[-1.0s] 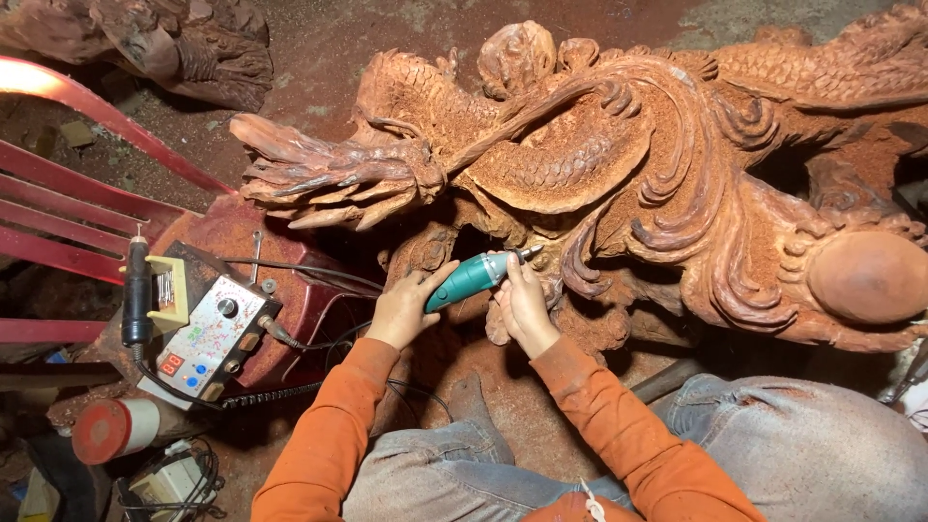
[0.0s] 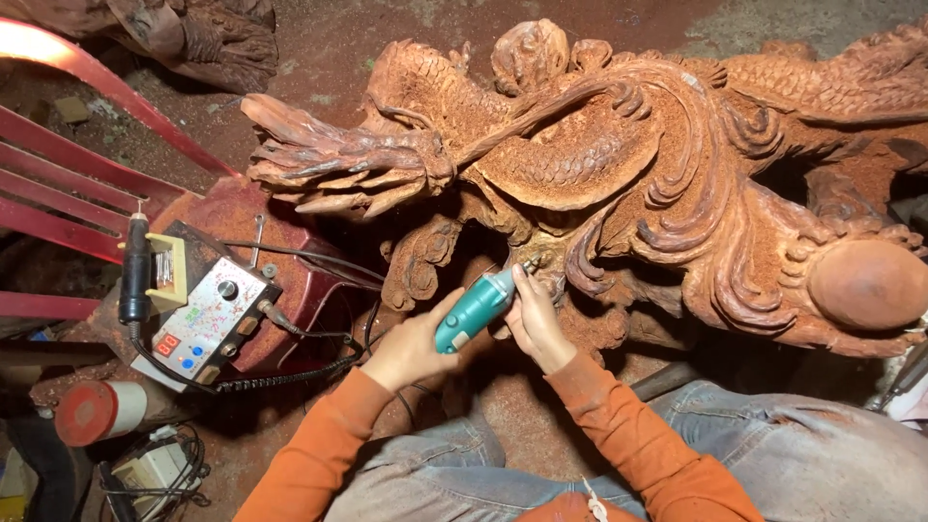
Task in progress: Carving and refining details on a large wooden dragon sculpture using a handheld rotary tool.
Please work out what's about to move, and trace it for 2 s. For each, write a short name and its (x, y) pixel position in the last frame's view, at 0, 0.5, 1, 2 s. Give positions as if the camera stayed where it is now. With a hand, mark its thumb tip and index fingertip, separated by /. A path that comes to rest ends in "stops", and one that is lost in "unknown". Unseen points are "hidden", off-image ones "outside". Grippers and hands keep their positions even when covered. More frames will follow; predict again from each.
left hand: (458, 355)/(460, 286) (487, 362)/(481, 293) (487, 363)/(480, 293) (470, 348)/(486, 283)
right hand: (520, 266)/(508, 266) (528, 261)/(508, 270) (524, 260)/(507, 269) (539, 263)/(512, 270)

